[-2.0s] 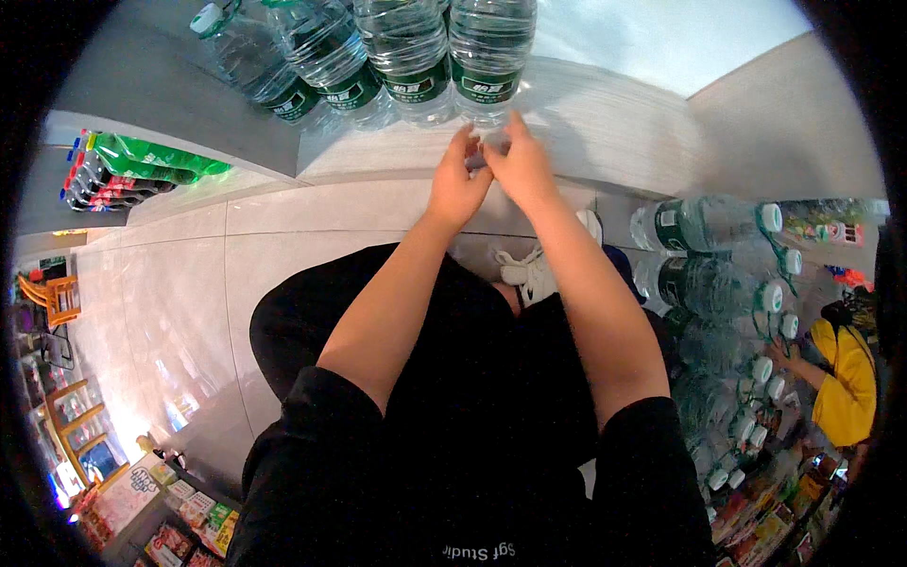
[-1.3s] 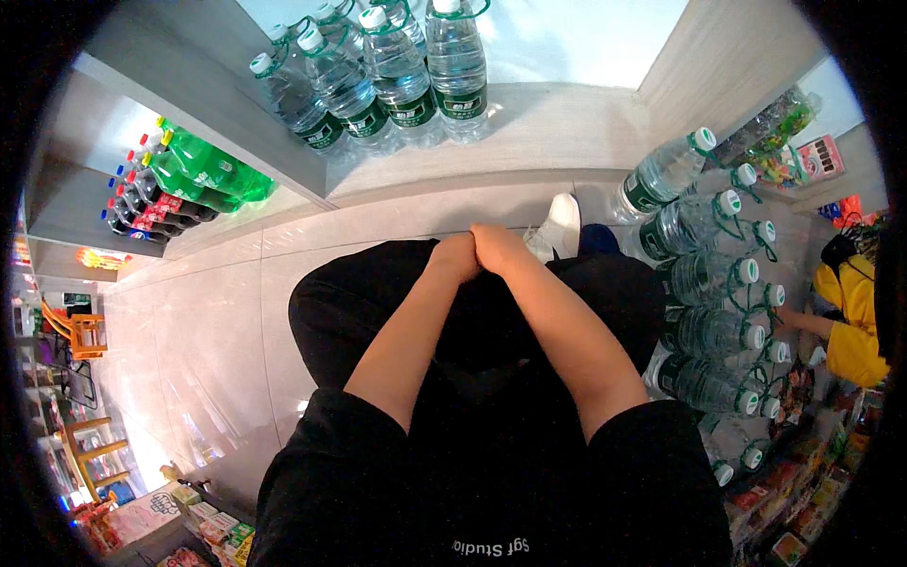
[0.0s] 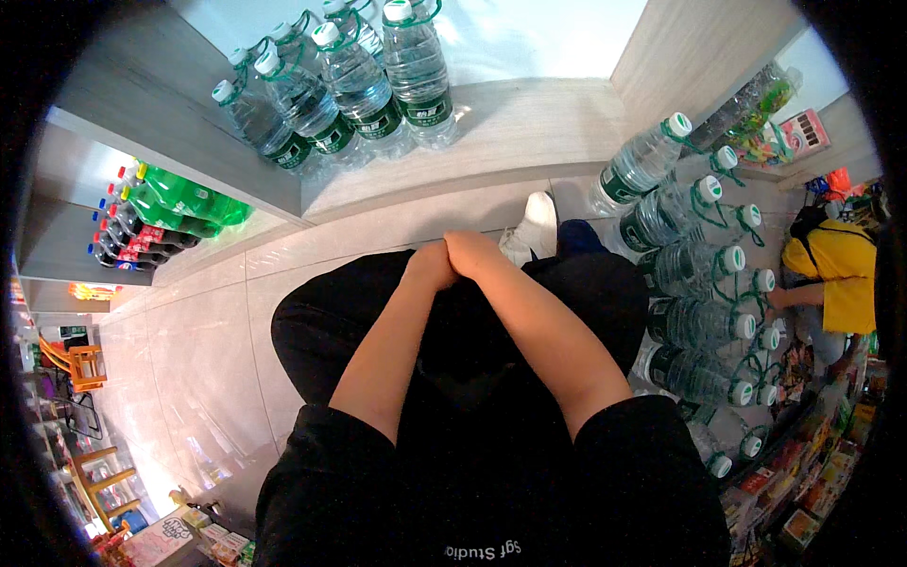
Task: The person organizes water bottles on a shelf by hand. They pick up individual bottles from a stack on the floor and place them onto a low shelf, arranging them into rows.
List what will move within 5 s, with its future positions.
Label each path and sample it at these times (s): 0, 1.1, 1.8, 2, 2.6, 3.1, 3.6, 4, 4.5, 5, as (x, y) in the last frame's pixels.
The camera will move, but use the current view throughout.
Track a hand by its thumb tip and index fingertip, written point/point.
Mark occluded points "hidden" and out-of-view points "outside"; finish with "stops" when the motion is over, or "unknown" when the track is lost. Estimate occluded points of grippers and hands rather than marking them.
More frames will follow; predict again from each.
clear water bottle with green label: (642, 164) (642, 164) (642, 164) (642, 164) (642, 164) (642, 164) (643, 167) (637, 163) (628, 125) (519, 71)
left hand: (455, 262)/(454, 257) (454, 263)/(454, 258) (455, 263)/(454, 257) (454, 265)/(452, 260) (457, 261)/(454, 257) (465, 263)/(457, 258) (469, 252)/(464, 246) (491, 229)/(489, 223) (535, 209)/(536, 192) (520, 174)/(495, 130)
right hand: (451, 242)/(450, 244) (452, 245)/(452, 245) (454, 243)/(453, 243) (453, 242)/(453, 242) (454, 242)/(454, 244) (539, 162)/(544, 137) (652, 132)/(674, 134) (664, 143)/(655, 115) (652, 91)/(639, 58) (525, 22)/(520, 10)

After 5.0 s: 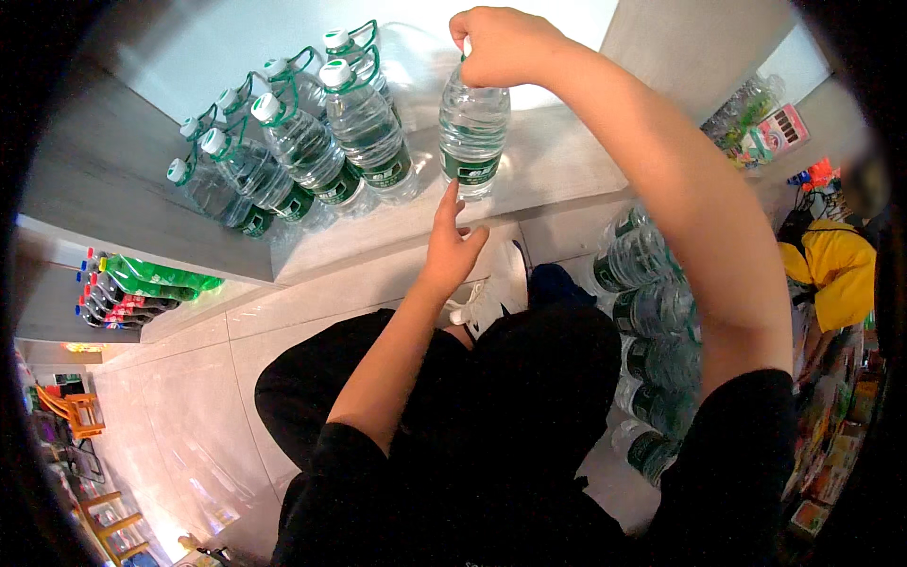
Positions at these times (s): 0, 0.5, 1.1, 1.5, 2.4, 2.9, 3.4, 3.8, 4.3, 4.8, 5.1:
clear water bottle with green label: (473, 125) (444, 125) (438, 119) (442, 114) (420, 92) stops
left hand: (486, 229)/(457, 182) (478, 218)/(439, 176) (471, 197)/(428, 158) (456, 190)/(438, 171) (440, 150)/(426, 136) (449, 153)/(444, 142) (445, 288)/(441, 282) (462, 320)/(456, 312) (461, 320)/(455, 311) (464, 324)/(455, 309) (470, 331)/(457, 310)
right hand: (476, 69)/(471, 51) (431, 75)/(433, 60) (455, 90)/(482, 45) (446, 185)/(471, 147) (426, 143)/(447, 116) (440, 150)/(455, 138) (458, 278)/(460, 268) (465, 300)/(471, 287) (464, 301)/(467, 287) (457, 303)/(462, 288) (455, 298)/(458, 281)

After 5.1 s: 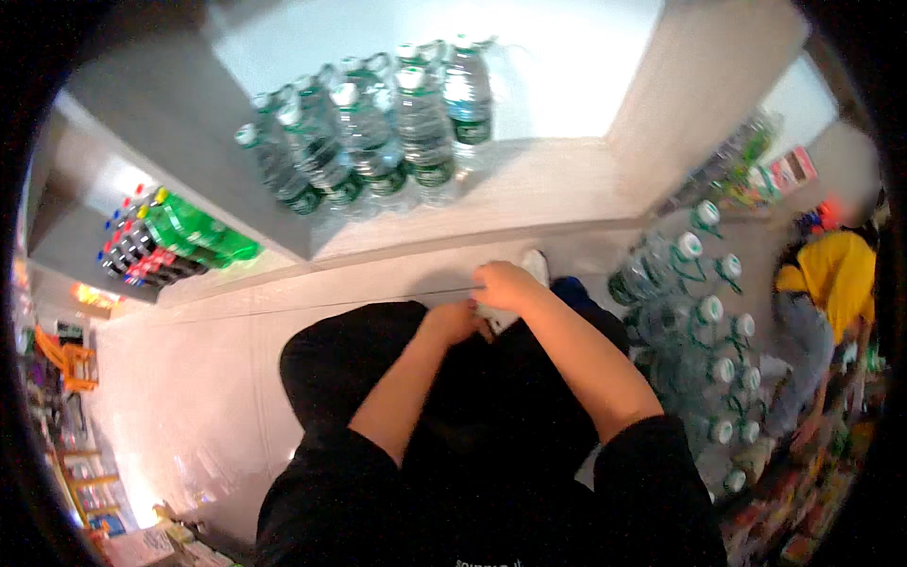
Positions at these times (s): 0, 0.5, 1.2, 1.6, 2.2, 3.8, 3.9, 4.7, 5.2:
clear water bottle with green label: (651, 269) (651, 269) (637, 267) (627, 246) (508, 159) (472, 143) (473, 143) (473, 129) (472, 132)
left hand: (484, 332)/(473, 314) (478, 304)/(477, 287) (565, 289)/(563, 270) (573, 294)/(568, 260) (527, 254)/(495, 204) (484, 237)/(456, 195) (485, 237)/(457, 195) (482, 219)/(460, 185) (478, 262)/(467, 235)
right hand: (475, 298)/(477, 283) (676, 252)/(684, 221) (648, 243)/(670, 224) (639, 209)/(656, 196) (507, 110)/(524, 102) (473, 208)/(500, 183) (474, 207)/(501, 183) (475, 188)/(498, 166) (474, 235)/(485, 210)

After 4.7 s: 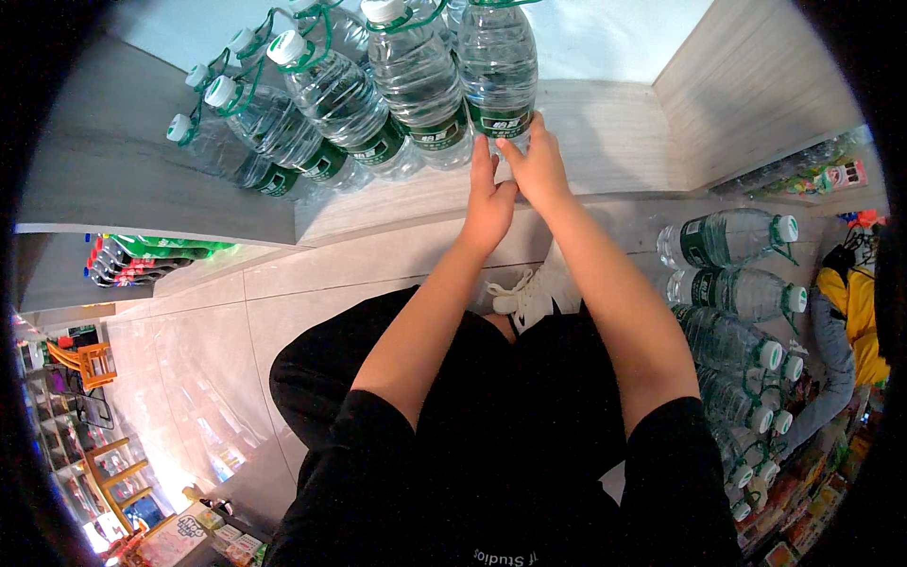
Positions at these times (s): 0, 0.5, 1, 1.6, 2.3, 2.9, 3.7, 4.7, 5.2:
left hand: (509, 183)/(480, 138) (503, 235)/(489, 199) (502, 307)/(496, 290) (507, 294)/(498, 282) (501, 286)/(493, 269) (508, 289)/(495, 281) (503, 316)/(491, 290) (447, 242)/(473, 225) (429, 262)/(478, 240)
right hand: (499, 143)/(530, 114) (498, 201)/(512, 169) (488, 269)/(489, 268) (488, 270)/(486, 267) (488, 275)/(481, 268) (492, 276)/(488, 269) (493, 280)/(492, 274) (434, 259)/(450, 241) (426, 279)/(439, 263)

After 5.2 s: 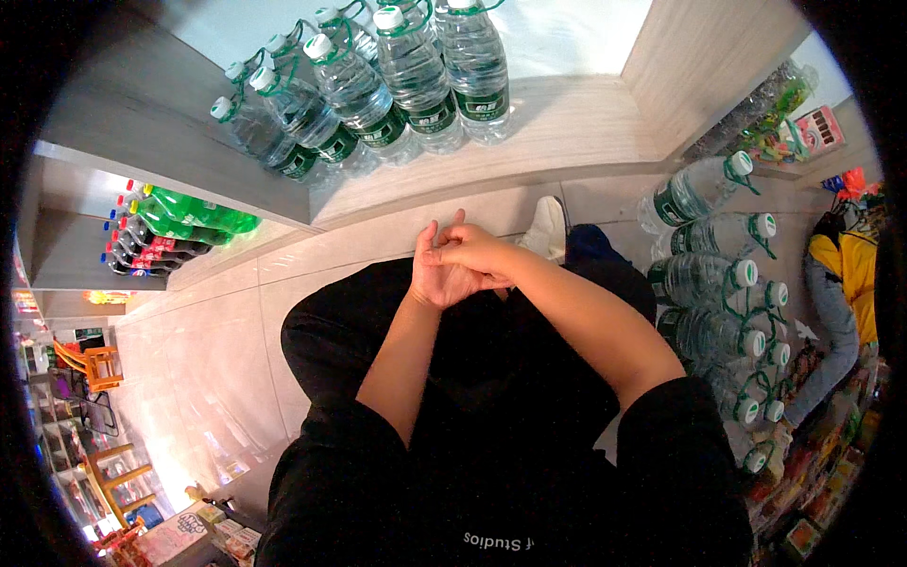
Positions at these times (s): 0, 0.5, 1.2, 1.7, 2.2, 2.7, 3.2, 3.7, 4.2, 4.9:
clear water bottle with green label: (694, 191) (694, 191) (694, 191) (695, 193) (687, 192) (671, 157) (569, 94) (553, 91) (548, 85) (534, 80)
left hand: (429, 222)/(471, 209) (473, 233)/(475, 226) (467, 220)/(495, 227) (536, 181)/(543, 187) (552, 197)/(558, 201) (543, 188)/(551, 184) (543, 170)/(527, 137) (548, 151)/(516, 123) (559, 160)/(530, 128) (533, 143)/(522, 133)
right hand: (428, 244)/(439, 236) (488, 256)/(510, 241) (509, 303)/(498, 272) (708, 159)/(732, 168) (721, 169)/(724, 150) (701, 117)/(703, 94) (586, 48)/(578, 19) (573, 51)/(548, 22) (599, 67)/(617, 27) (530, 138)/(563, 111)

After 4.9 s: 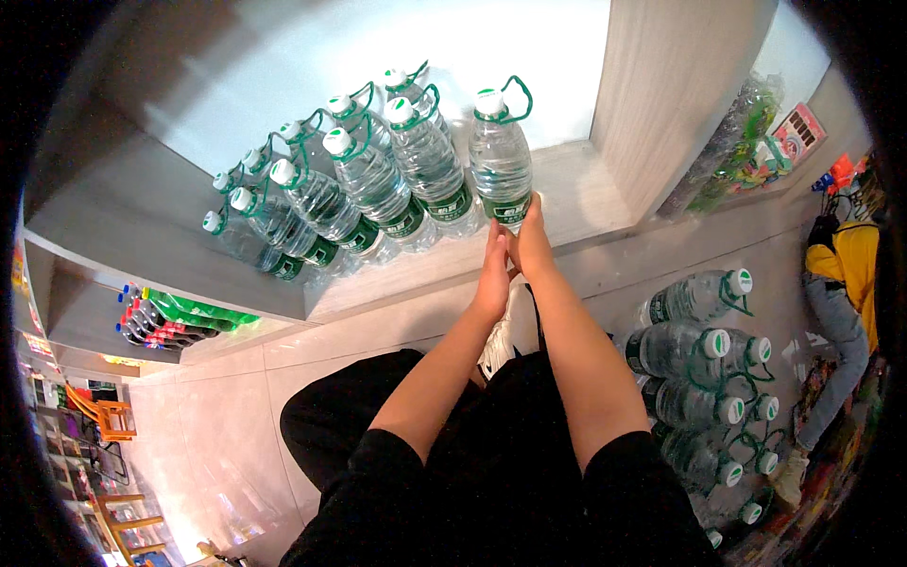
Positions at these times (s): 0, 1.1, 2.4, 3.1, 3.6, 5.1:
clear water bottle with green label: (500, 163) (475, 127) stops
clear water bottle with green label: (672, 349) (672, 349) (672, 349) (666, 357) (672, 344) (630, 258)
right hand: (502, 225)/(532, 191) (488, 188)/(509, 157) (505, 251)/(513, 246) (698, 321)/(731, 304) (688, 338)/(714, 311) (650, 250)/(653, 210)

